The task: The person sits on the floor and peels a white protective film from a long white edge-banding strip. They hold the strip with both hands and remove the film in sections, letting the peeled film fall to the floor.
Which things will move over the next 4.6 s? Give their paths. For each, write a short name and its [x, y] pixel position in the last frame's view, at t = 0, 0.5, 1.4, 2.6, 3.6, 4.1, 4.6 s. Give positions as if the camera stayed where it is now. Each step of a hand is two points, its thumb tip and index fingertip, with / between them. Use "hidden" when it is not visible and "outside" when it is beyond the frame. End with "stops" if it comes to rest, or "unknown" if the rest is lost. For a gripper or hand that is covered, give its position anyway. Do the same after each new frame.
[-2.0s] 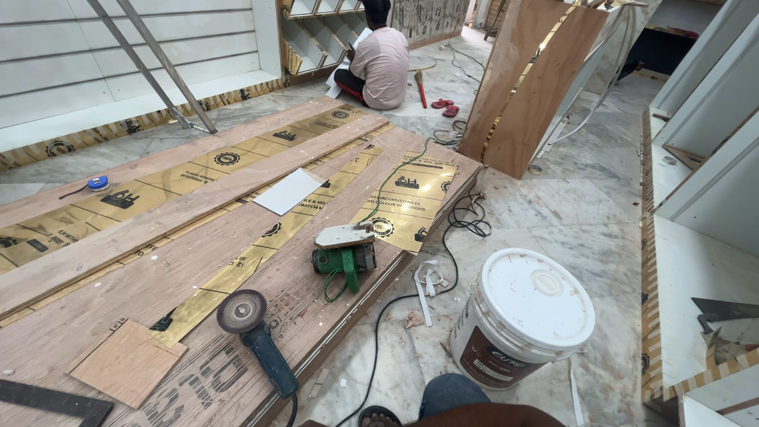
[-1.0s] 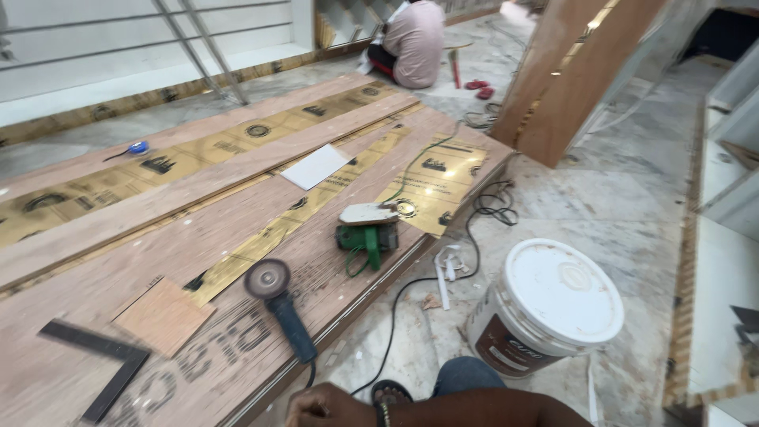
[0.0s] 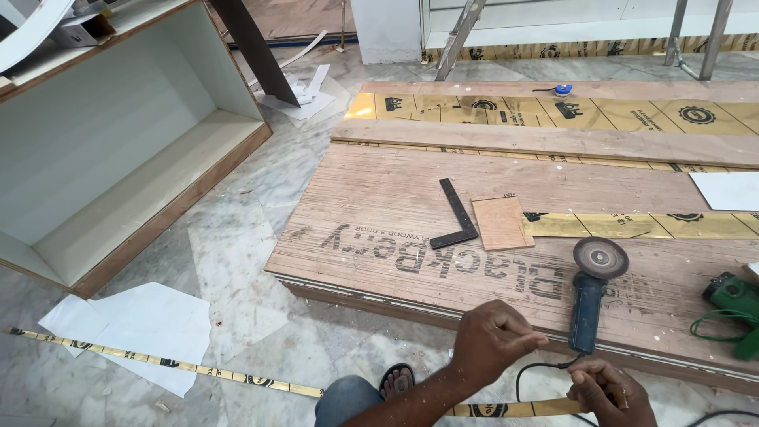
long edge-banding strip: [285, 385] [287, 386] [408, 373] [407, 362] [406, 348] [392, 357] [384, 351]
left hand: [545, 340]/[526, 343] outside/[543, 400] [552, 371]/[546, 365] [553, 376]/[539, 376] [548, 366]/[529, 357] [536, 350]/[525, 337] [475, 356]/[440, 348]
right hand: [580, 373]/[577, 374] [621, 360]/[601, 373] [592, 367]/[589, 360] [603, 360]/[590, 361] [618, 337]/[605, 342] unknown

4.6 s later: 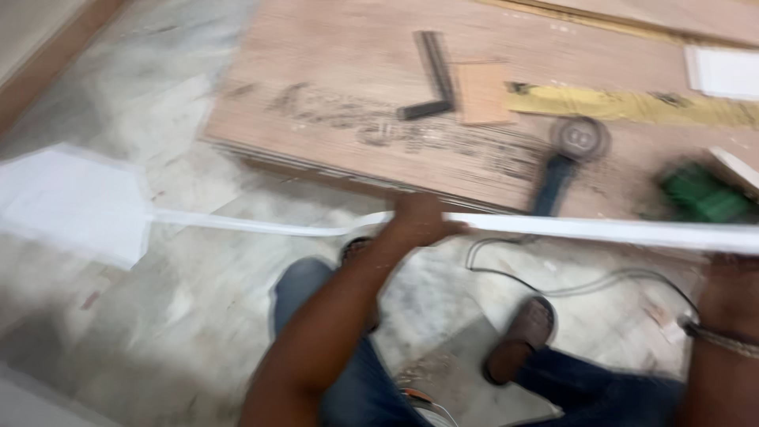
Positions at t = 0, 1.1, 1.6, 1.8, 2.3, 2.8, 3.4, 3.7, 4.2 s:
long edge-banding strip: [374, 221] [476, 204] [491, 208] [495, 209] [492, 207] [457, 205] [417, 203] [417, 205] [411, 202]
left hand: [471, 233]/[434, 222] [525, 258]/[506, 263] [529, 259]/[508, 266] [538, 266]/[517, 266] [545, 274]/[536, 266] [551, 278]/[542, 269] [558, 279]/[542, 282] [563, 279]/[550, 280] [565, 283]/[555, 279]
right hand: outside [611, 246]/[601, 247] [682, 256]/[662, 245] [727, 270]/[695, 254] [752, 285]/[714, 272] [739, 290]/[721, 289] [714, 267]/[681, 271] [704, 263]/[721, 257] [705, 260]/[715, 261]

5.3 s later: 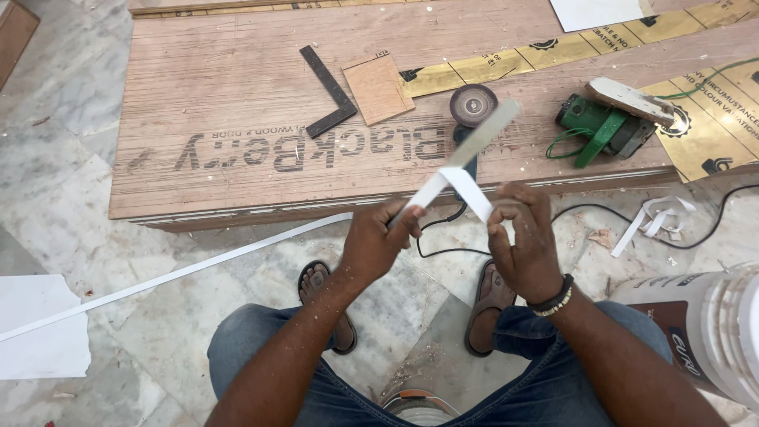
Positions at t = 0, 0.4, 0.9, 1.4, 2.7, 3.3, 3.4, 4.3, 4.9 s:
long edge-banding strip: [338, 218] [316, 228] [322, 227] [355, 214] [433, 229] [430, 224] [430, 225] [401, 203] [390, 195]
white protective film: [470, 192] [436, 202] [426, 221] [448, 250] [551, 204] [538, 188] [549, 202] [485, 220] [442, 257]
left hand: [419, 210]/[421, 215] [383, 186]/[397, 203] [384, 195]/[399, 182] [432, 228]/[440, 228] [429, 236]/[417, 242] [426, 231]/[415, 236] [426, 232]/[416, 235] [403, 208]/[397, 211] [392, 201]/[389, 211]
right hand: [490, 222]/[494, 220] [481, 230]/[484, 221] [466, 256]/[466, 252] [474, 225]/[467, 201] [589, 167]/[553, 169] [589, 170]/[555, 195] [595, 168]/[549, 197] [493, 253]/[506, 272] [483, 315]/[487, 309]

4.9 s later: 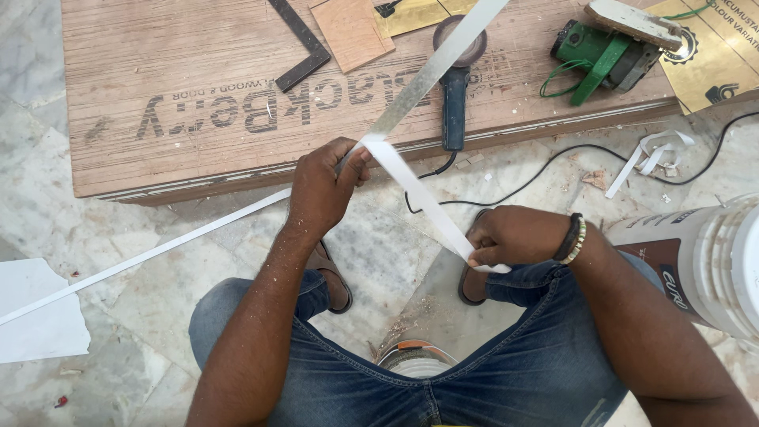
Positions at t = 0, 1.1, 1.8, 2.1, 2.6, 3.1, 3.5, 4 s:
long edge-banding strip: [365, 142] [412, 185] [411, 176] [400, 171] [386, 159] [386, 158] [422, 174] [422, 178]
white protective film: [427, 206] [481, 197] [525, 161] [503, 162] [439, 210] [423, 221] [424, 194] [435, 197]
left hand: [367, 149]/[366, 161] [422, 194]/[411, 193] [410, 185]/[401, 186] [402, 177]/[397, 174] [390, 166]/[384, 165] [392, 166]/[387, 165] [417, 185]/[411, 180] [424, 190]/[414, 191]
right hand: [470, 264]/[475, 258] [514, 154]/[494, 143] [536, 131]/[512, 144] [501, 164]/[486, 176] [445, 256]/[439, 258] [444, 262]/[429, 246] [465, 175]/[454, 154] [491, 158]/[479, 138]

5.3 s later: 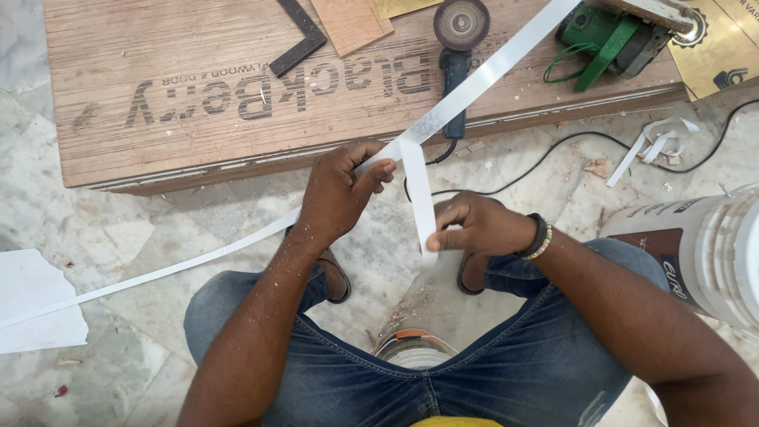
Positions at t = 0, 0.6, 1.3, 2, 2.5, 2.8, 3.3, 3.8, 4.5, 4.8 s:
long edge-banding strip: [389, 152] [404, 165] [426, 167] [421, 177] [409, 171] [407, 166] [413, 168] stops
white protective film: [421, 204] [406, 191] [418, 194] [500, 161] [474, 167] [454, 184] [422, 259] [416, 193] [457, 176] [476, 171]
left hand: [392, 163]/[390, 158] [398, 177]/[399, 163] [406, 180]/[412, 182] [411, 185]/[408, 193] [401, 176]/[399, 184] [397, 173]/[396, 180] [402, 175]/[401, 184] [405, 179]/[405, 186] stops
right hand: [431, 251]/[427, 247] [456, 179]/[443, 163] [513, 125]/[494, 99] [578, 85]/[550, 85] [468, 140]/[443, 173] [442, 206]/[430, 245] [420, 358]/[400, 346] [469, 168]/[457, 163] [537, 113]/[519, 124] [561, 101]/[542, 110]

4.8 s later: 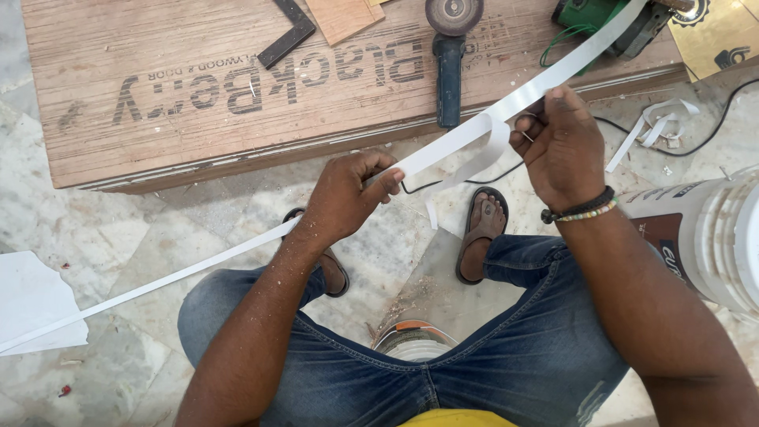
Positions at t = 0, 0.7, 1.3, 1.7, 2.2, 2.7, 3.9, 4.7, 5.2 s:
long edge-banding strip: [413, 165] [400, 159] [405, 163] [411, 163] [410, 162] [404, 169] [397, 172] [404, 177] [413, 182]
white protective film: [472, 164] [451, 161] [405, 238] [406, 194] [404, 196] [420, 185] [403, 237] [390, 200] [395, 205]
left hand: [401, 175]/[396, 180] [393, 168]/[389, 171] [395, 172]/[392, 171] [394, 174]/[394, 175] [395, 177]/[391, 175] [390, 186]/[384, 190] [384, 185]/[388, 185] [390, 189]/[391, 183] [394, 195]/[394, 190]
right hand: [560, 89]/[540, 99] [450, 164]/[439, 171] [412, 290]/[410, 280] [429, 183]/[416, 194] [466, 137]/[462, 104] [497, 116]/[500, 92] [409, 275]/[400, 278] [611, 81]/[582, 72] [670, 69]/[648, 46]

